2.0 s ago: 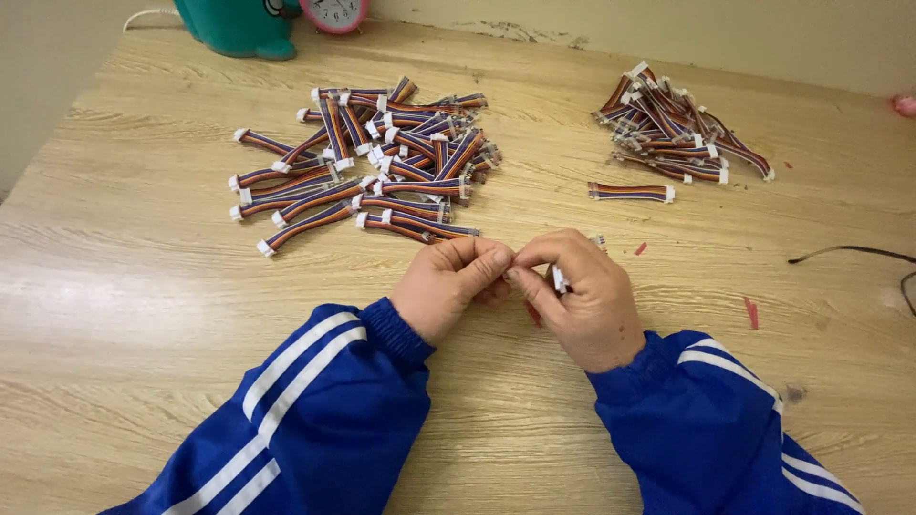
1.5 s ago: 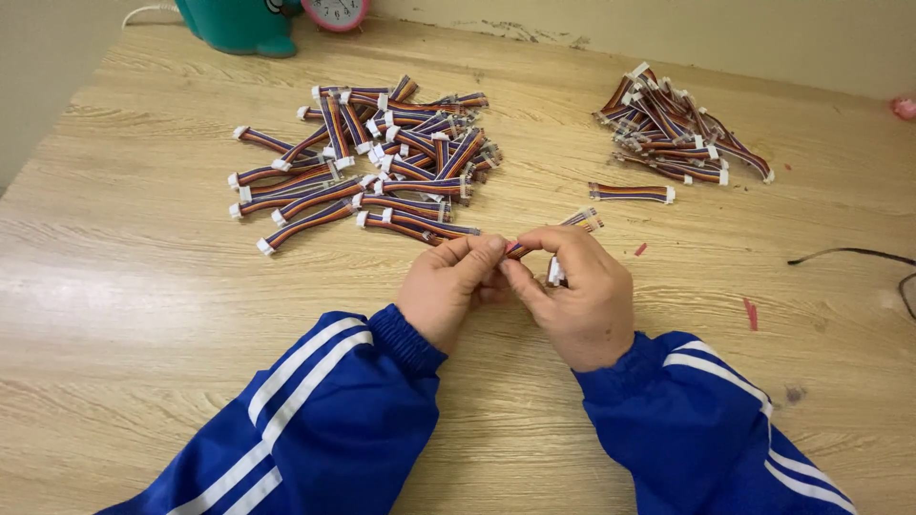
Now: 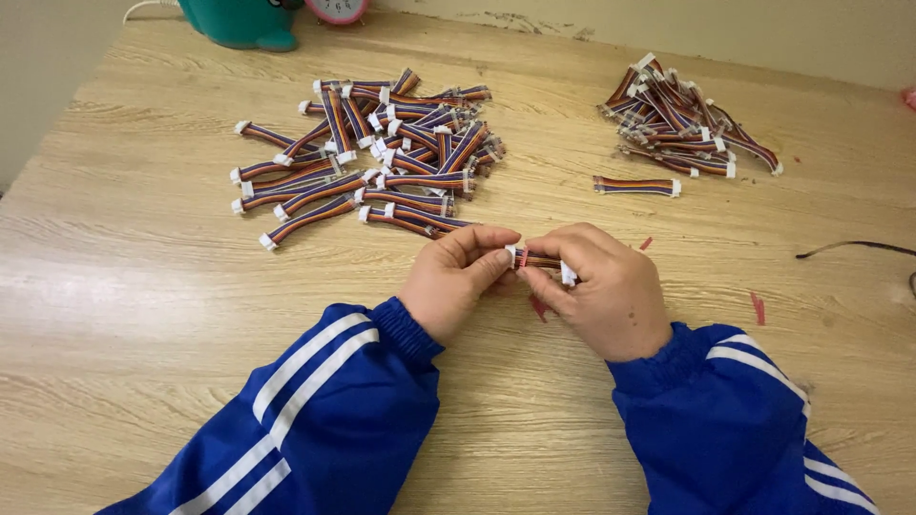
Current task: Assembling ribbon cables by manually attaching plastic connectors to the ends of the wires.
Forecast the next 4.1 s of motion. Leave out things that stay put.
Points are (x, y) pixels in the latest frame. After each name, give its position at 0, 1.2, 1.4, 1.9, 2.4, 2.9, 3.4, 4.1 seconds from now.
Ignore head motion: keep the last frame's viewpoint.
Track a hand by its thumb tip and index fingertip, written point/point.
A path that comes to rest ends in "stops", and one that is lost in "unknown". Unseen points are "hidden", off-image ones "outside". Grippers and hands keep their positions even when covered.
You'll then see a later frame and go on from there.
left hand: (508, 253)/(512, 235) (512, 254)/(513, 241) (511, 254)/(515, 239) (517, 256)/(520, 254) (518, 254)/(518, 257) (516, 255)/(521, 244) (508, 249)/(512, 236) (504, 254)/(499, 225)

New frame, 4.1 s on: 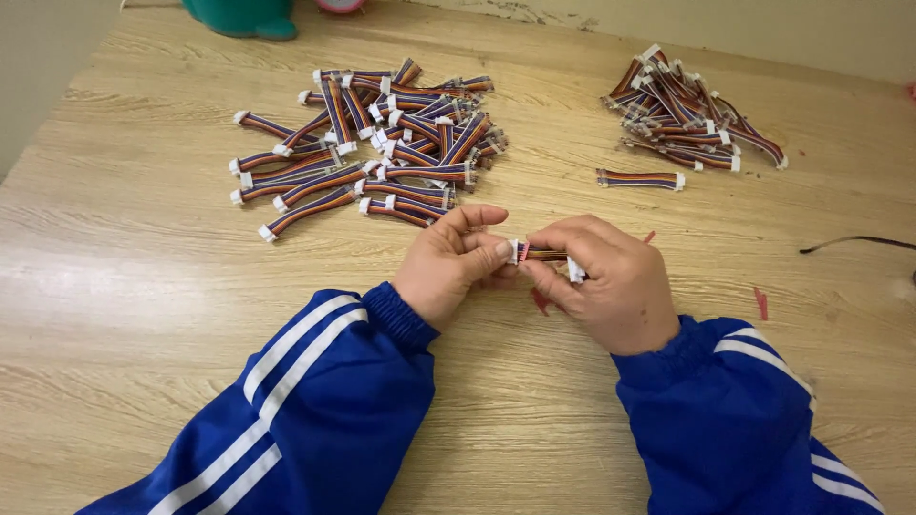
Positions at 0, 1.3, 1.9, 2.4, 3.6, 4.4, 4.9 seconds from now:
striped ribbon cable with white connector: (550, 255) (540, 263) (529, 261) (544, 257) (536, 245) (519, 228) (514, 205)
striped ribbon cable with white connector: (575, 272) (571, 285) (564, 285) (578, 267) (579, 285) (550, 231) (561, 212)
left hand: (505, 247)/(501, 218) (508, 253)/(501, 225) (505, 252)/(499, 224) (507, 250)/(507, 232) (507, 235)/(506, 244) (500, 222)/(504, 222) (495, 197)/(500, 197)
right hand: (523, 259)/(530, 239) (525, 264)/(522, 251) (517, 262)/(509, 248) (546, 253)/(535, 241) (568, 263)/(554, 269) (550, 227)/(547, 231) (538, 205)/(544, 208)

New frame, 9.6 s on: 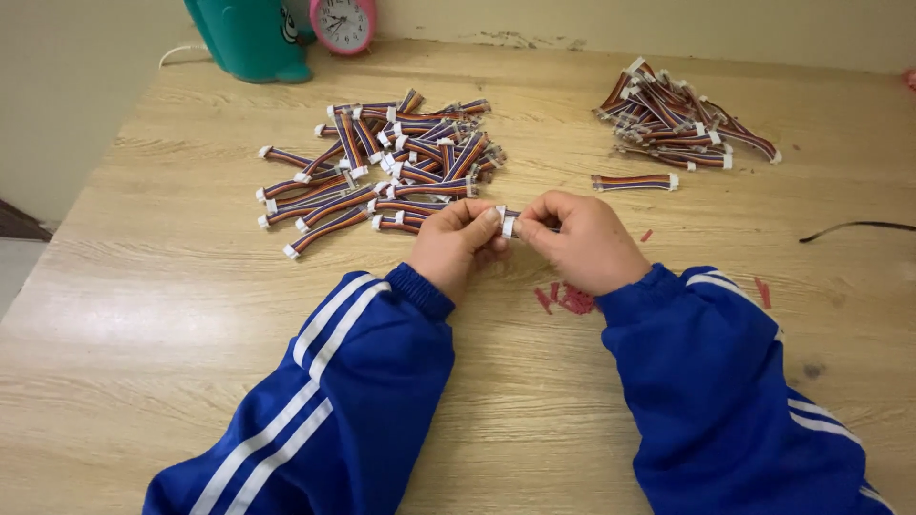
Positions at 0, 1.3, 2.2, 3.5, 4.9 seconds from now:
striped ribbon cable with white connector: (515, 216) (517, 220) (529, 197) (529, 192) (513, 221)
striped ribbon cable with white connector: (544, 227) (541, 220) (636, 184) (608, 180) (552, 212)
left hand: (497, 211)/(500, 211) (508, 217)/(509, 215) (474, 196)/(481, 194) (486, 201)/(494, 180) (509, 220)/(515, 204)
right hand: (526, 229)/(527, 229) (538, 223)/(536, 226) (612, 159)/(612, 138) (568, 179)/(582, 194) (525, 215)/(530, 219)

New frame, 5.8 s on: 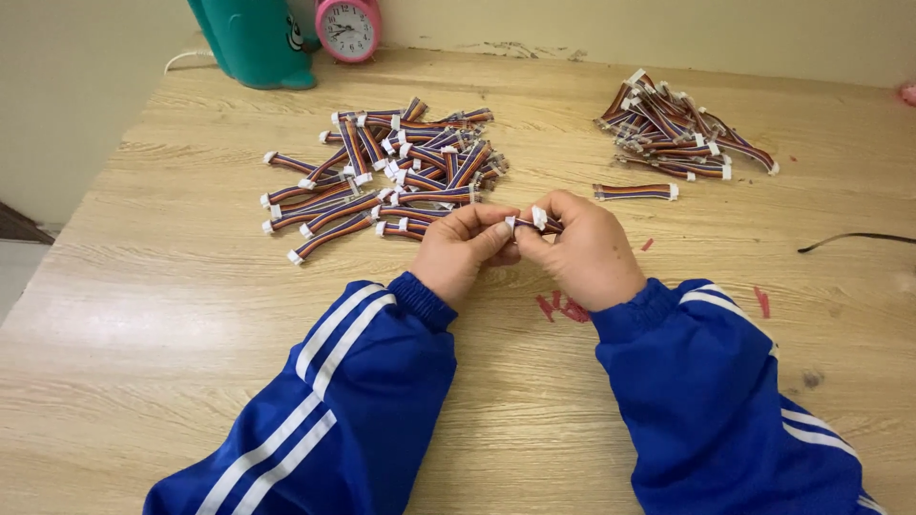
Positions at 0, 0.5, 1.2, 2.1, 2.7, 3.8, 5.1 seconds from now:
striped ribbon cable with white connector: (524, 225) (535, 206) (439, 176) stops
striped ribbon cable with white connector: (551, 225) (644, 169) (718, 196) (683, 187) (568, 207) (579, 209) (602, 236)
striped ribbon cable with white connector: (635, 192) (635, 192) (635, 192) (643, 189) (543, 266) (520, 219) (506, 195)
left hand: (510, 225)/(514, 209) (479, 207)/(486, 191) (405, 170)/(401, 161) (458, 201)/(463, 170) (524, 230)/(520, 210) (497, 212)/(499, 204) (464, 191)/(466, 192)
right hand: (521, 229)/(527, 222) (593, 180)/(604, 145) (699, 193)/(704, 206) (663, 188)/(678, 192) (535, 213)/(528, 202) (538, 210)/(553, 237) (573, 268)/(577, 252)

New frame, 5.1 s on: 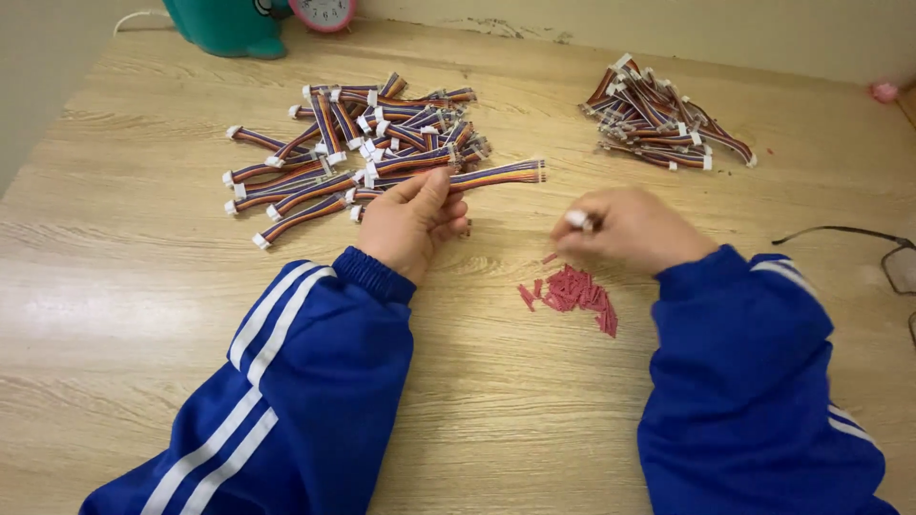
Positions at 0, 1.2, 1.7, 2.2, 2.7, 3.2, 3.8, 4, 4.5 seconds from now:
striped ribbon cable with white connector: (585, 223) (581, 202) (580, 197) (562, 208) (544, 220) (539, 229) (545, 223) stops
striped ribbon cable with white connector: (490, 176) (484, 177) (493, 182) (487, 206) (496, 211) (507, 218) (514, 217) stops
small red plastic strip: (550, 257) (528, 216) (519, 214) (510, 212) (503, 211) (504, 218) (501, 218) (502, 216) hidden
left hand: (444, 173)/(447, 174) (444, 175)/(446, 176) (455, 181)/(457, 180) (479, 194)/(482, 186) (491, 200)/(496, 200) (500, 209)/(490, 199) (498, 211)/(497, 206) stops
right hand: (555, 255)/(559, 239) (535, 220)/(529, 209) (527, 194)/(520, 193) (506, 226)/(507, 193) (503, 221)/(500, 194) (510, 228)/(502, 204) (506, 227)/(502, 198) stops

